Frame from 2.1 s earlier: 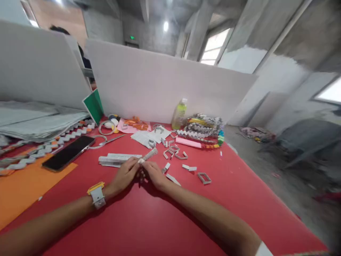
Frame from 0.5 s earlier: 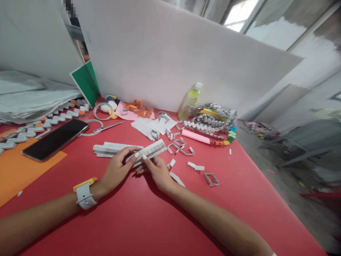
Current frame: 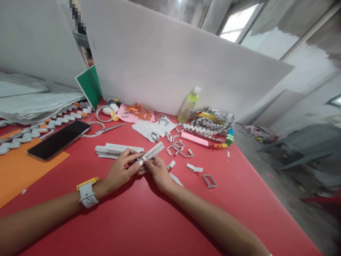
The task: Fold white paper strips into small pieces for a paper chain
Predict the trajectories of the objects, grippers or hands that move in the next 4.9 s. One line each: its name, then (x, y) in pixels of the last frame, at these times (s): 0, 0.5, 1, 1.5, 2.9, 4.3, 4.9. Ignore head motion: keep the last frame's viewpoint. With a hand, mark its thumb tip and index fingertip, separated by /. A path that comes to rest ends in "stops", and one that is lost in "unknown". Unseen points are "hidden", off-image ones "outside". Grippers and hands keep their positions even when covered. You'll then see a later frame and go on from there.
white paper strip: (150, 154) (152, 155) (152, 159) (145, 167) (145, 159) stops
left hand: (142, 161)/(146, 157) (139, 162)/(147, 157) (144, 172)/(155, 164) (142, 171)/(152, 171) (142, 161)/(141, 164) (141, 161)/(136, 167) (145, 161)/(143, 160)
right hand: (142, 158)/(140, 158) (146, 152)/(142, 173) (153, 146)/(151, 162) (148, 152)/(142, 158) (150, 151)/(145, 154) (143, 159)/(141, 158) (148, 155)/(149, 159)

